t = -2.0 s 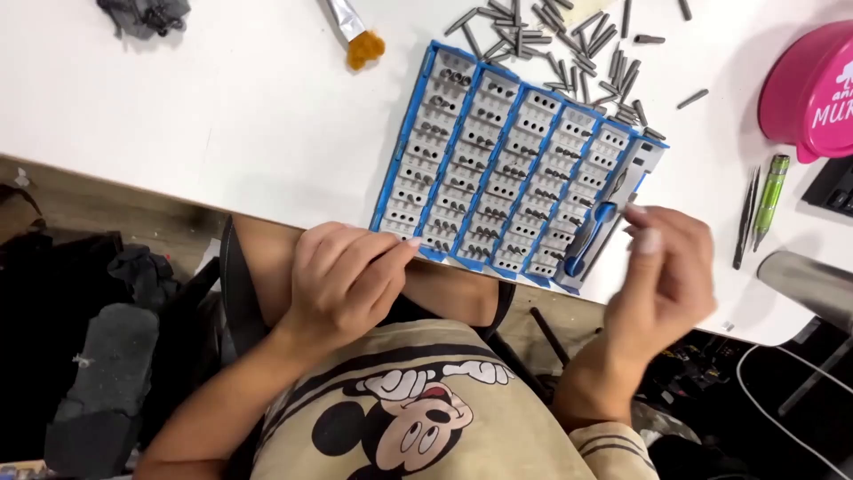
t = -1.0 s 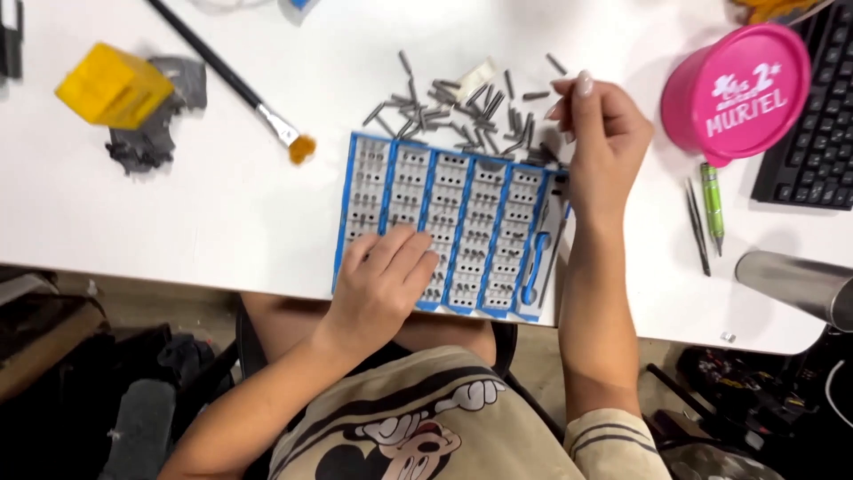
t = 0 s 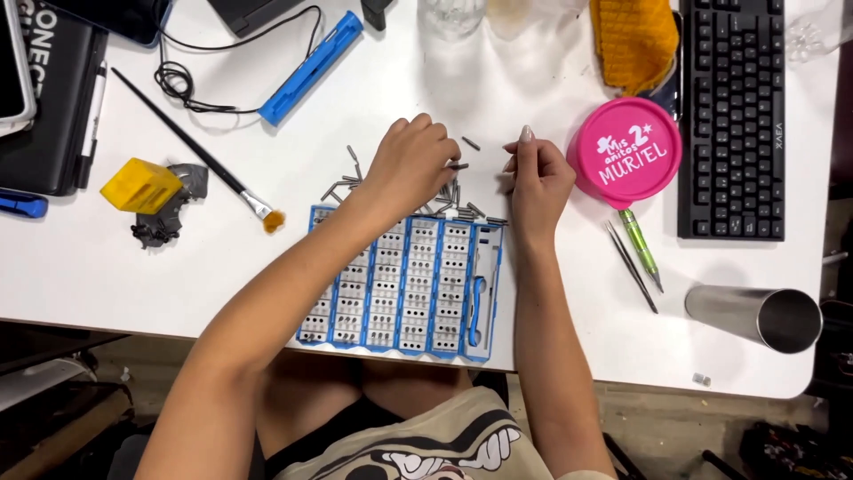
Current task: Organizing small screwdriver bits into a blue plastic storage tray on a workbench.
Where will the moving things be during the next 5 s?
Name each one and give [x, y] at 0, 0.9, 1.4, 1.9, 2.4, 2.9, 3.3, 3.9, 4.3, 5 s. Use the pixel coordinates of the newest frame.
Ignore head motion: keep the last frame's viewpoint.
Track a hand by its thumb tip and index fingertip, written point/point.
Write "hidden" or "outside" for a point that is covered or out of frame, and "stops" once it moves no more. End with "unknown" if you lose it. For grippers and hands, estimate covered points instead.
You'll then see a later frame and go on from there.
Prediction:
blue plastic bit storage tray: [403, 284] [403, 284] [403, 284] [393, 296] [387, 317] [384, 327] [383, 327] [383, 327] [383, 327] [370, 342]
pile of screwdriver bits: [433, 195] [433, 195] [433, 195] [433, 195] [433, 195] [433, 195] [433, 195] [417, 177] [418, 163] [380, 150]
left hand: [448, 171]/[452, 159] [469, 198]/[471, 191] [407, 203]/[405, 168] [379, 212]/[375, 214] [367, 251]/[362, 243] [359, 272]/[354, 265] [361, 247]/[373, 239] [394, 221]/[385, 141] [425, 180]/[419, 120] [374, 280]/[374, 248]
right hand: [527, 131]/[507, 149] [535, 129]/[511, 148] [460, 170]/[470, 157] [449, 207]/[460, 225] [460, 257]/[457, 247] [465, 272]/[463, 268] [428, 238]/[418, 247] [456, 244]/[500, 157] [415, 183]/[441, 114] [432, 282]/[434, 240]

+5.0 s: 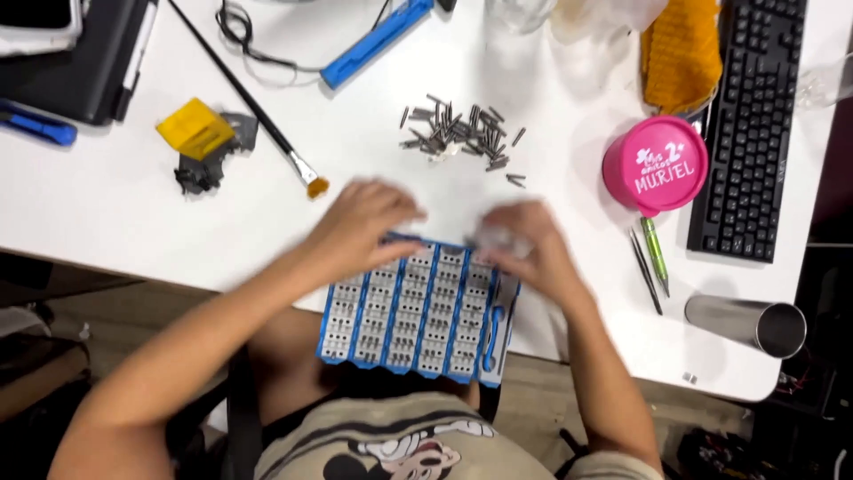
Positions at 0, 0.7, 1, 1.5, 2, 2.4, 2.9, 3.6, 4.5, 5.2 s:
blue plastic bit storage tray: [417, 309] [428, 257] [434, 251] stops
small metal screwdriver bit: hidden hidden [515, 184] [514, 184] [557, 176] [584, 225] [613, 229] [602, 230] [590, 235] [574, 236]
left hand: [424, 252]/[424, 221] [436, 183]/[431, 182] [456, 182]/[447, 177] [513, 169]/[512, 158] [550, 189]/[564, 173] [564, 213]/[576, 203] [576, 221]/[599, 218] [571, 229]/[580, 233] [584, 238]/[571, 230] [566, 211]/[560, 249]
right hand: [477, 260]/[482, 221] [479, 207]/[482, 187] [535, 188]/[536, 175] [515, 192]/[517, 183] [554, 191]/[567, 182] [582, 239]/[609, 221] [627, 231]/[625, 227] [620, 221]/[606, 217] [611, 223]/[602, 224] [579, 239]/[581, 229]

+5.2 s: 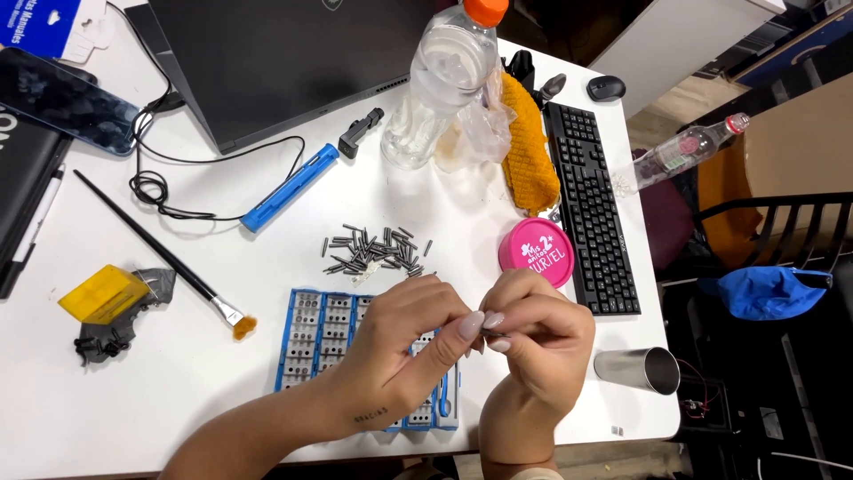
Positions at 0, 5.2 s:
left hand: [474, 322]/[477, 348] [391, 421]/[384, 404]
right hand: [490, 334]/[490, 326] outside

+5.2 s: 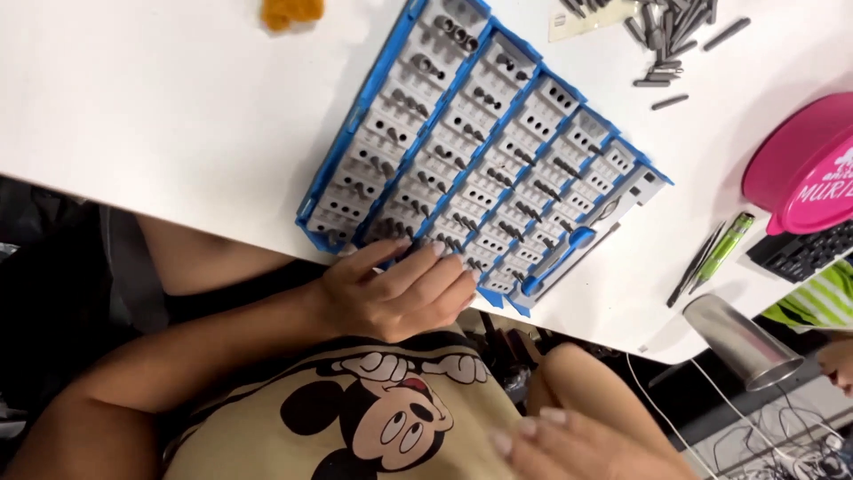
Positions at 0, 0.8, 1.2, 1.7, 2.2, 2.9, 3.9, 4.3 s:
small metal screwdriver bit: hidden [521, 286] [498, 268] [489, 268] [488, 259] [491, 264] hidden hidden
left hand: [471, 303]/[474, 279] [477, 307]/[477, 267] [474, 304]/[475, 276] [462, 305]/[449, 281] [458, 306]/[444, 286] [445, 288]/[440, 286] [451, 296]/[445, 300] [449, 297]/[441, 303]
right hand: outside/[504, 438] [523, 288]/[537, 293] [510, 283]/[512, 283] [496, 279]/[502, 283] [498, 268]/[499, 270] [508, 253]/[500, 257] [611, 325]/[634, 309] [586, 306]/[616, 297]

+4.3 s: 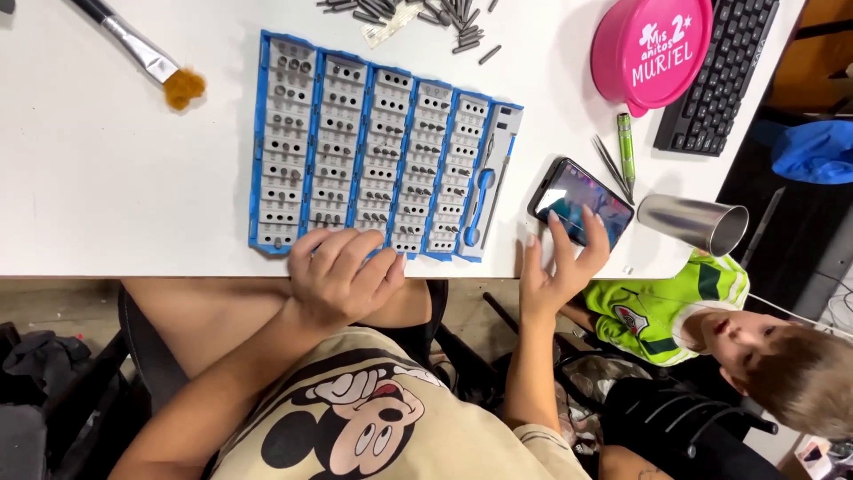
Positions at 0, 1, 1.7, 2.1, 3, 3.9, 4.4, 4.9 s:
small metal screwdriver bit: [489, 55] [489, 55] [489, 55] [489, 55] [515, 69] [425, 330] [430, 324] [443, 341]
black smartphone: [581, 204] [580, 208] [603, 236] [611, 352] stops
left hand: [393, 251]/[389, 258] [392, 251]/[389, 257] [397, 251]/[390, 252] [396, 256]/[390, 257] [395, 257]/[392, 256] [419, 341]/[418, 328] [414, 333]/[415, 322] [429, 350]/[428, 332]
right hand: [532, 232]/[551, 215] [544, 224]/[629, 197] [567, 241]/[642, 239] [507, 78]/[506, 64] [527, 56]/[525, 56] [426, 332]/[426, 332] [435, 323]/[437, 316] [459, 333]/[456, 336]

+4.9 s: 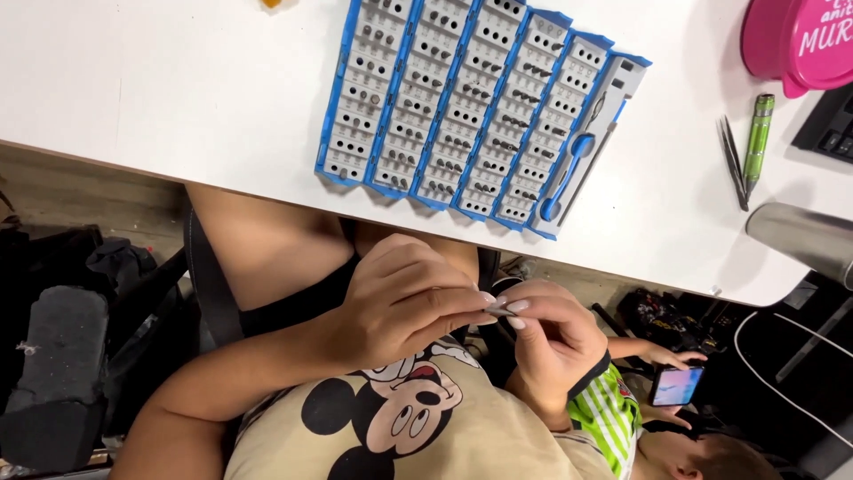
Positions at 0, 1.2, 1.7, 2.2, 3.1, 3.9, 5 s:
small metal screwdriver bit: [500, 311] [474, 357] [476, 338] [477, 298] [515, 218] [488, 204] [464, 181]
left hand: [486, 316]/[488, 295] [442, 364]/[452, 353] [448, 346]/[454, 339] [465, 304]/[463, 304] [450, 208]/[444, 211] [452, 186]/[455, 198] [452, 194]/[447, 200]
right hand: [517, 307]/[512, 310] [497, 352]/[501, 345] [493, 333]/[497, 326] [492, 293]/[483, 296] [519, 219]/[527, 224] [492, 210]/[501, 214] [465, 183]/[468, 195]

